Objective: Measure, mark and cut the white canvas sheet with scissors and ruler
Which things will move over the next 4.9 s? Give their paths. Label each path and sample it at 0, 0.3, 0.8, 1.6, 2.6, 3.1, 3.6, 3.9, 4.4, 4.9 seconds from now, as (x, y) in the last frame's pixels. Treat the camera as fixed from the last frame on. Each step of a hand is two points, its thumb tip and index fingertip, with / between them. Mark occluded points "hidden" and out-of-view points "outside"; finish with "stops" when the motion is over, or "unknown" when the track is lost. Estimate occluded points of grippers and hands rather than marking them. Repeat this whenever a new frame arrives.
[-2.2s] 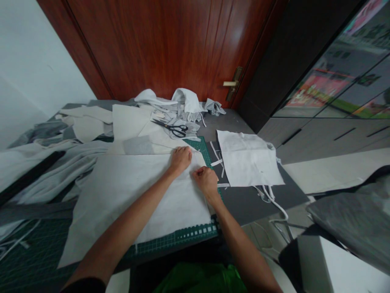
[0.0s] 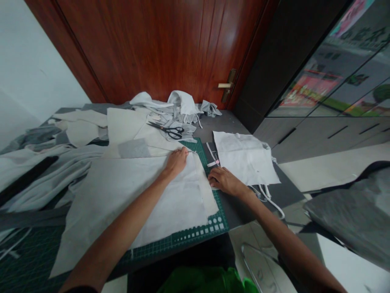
wooden ruler: hidden (214, 186) (204, 187) (185, 190) (195, 201) stops
left hand: (186, 153)/(187, 154) (186, 154)/(187, 155) (187, 154)/(188, 156) (166, 152)/(171, 153) (192, 178)/(192, 165) (195, 178)/(190, 161) (195, 181)/(191, 161) (194, 186)/(191, 162) (195, 187)/(191, 163) (194, 190)/(190, 164)
right hand: (212, 184)/(209, 181) (221, 189)/(218, 185) unknown

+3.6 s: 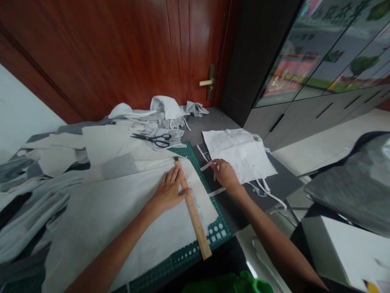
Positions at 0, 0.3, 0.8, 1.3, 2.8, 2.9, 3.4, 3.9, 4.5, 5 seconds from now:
left hand: (191, 189)/(183, 169) (191, 195)/(184, 170) (192, 196)/(184, 171) (191, 200)/(183, 172) (187, 196)/(184, 170) (187, 196)/(184, 169) (187, 196)/(185, 170) (189, 196)/(184, 170) stops
right hand: (214, 164)/(213, 166) (211, 164)/(212, 166) (195, 169)/(197, 173) (185, 174)/(190, 176) (185, 193)/(198, 190) (186, 193)/(198, 191) (189, 195)/(200, 195) (194, 197)/(202, 204) (206, 219)/(210, 228) (213, 222)/(216, 235)

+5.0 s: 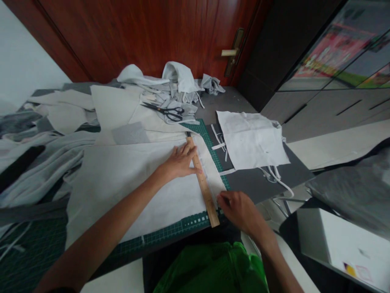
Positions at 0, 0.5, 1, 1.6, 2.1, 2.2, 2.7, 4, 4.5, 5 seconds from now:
pink tailor's chalk: hidden (224, 177) (217, 188) (214, 194) hidden hidden hidden hidden hidden hidden
left hand: (201, 170)/(196, 148) (202, 204)/(210, 193) (203, 217)/(209, 195) (221, 233)/(209, 201) (220, 230)/(210, 198) (220, 230)/(210, 198) (220, 229)/(210, 201) (216, 223)/(208, 200) (213, 221)/(207, 200) (211, 222)/(207, 199)
right hand: (220, 196)/(221, 207) (225, 175)/(227, 187) (218, 186)/(218, 198) (214, 193)/(215, 202) (213, 196)/(213, 204) (213, 196)/(213, 204) (215, 203)/(217, 213) (206, 177)/(205, 183) (204, 175)/(205, 181) (210, 185)/(212, 191)

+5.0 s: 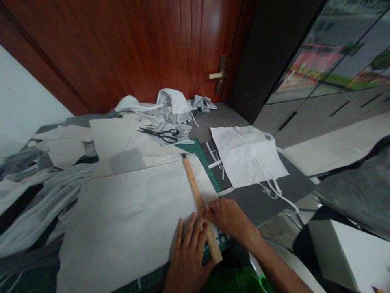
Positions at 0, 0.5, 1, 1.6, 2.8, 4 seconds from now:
wooden ruler: (202, 209) (202, 212) (197, 188) (224, 153) (223, 150) (223, 150)
black scissors: (161, 134) (161, 134) (161, 134) (161, 134) hidden (254, 223)
left hand: (216, 252)/(208, 225) (214, 252)/(206, 222) (204, 250)/(209, 231) (201, 245)/(203, 223) (201, 247)/(209, 237) (209, 264)/(202, 239)

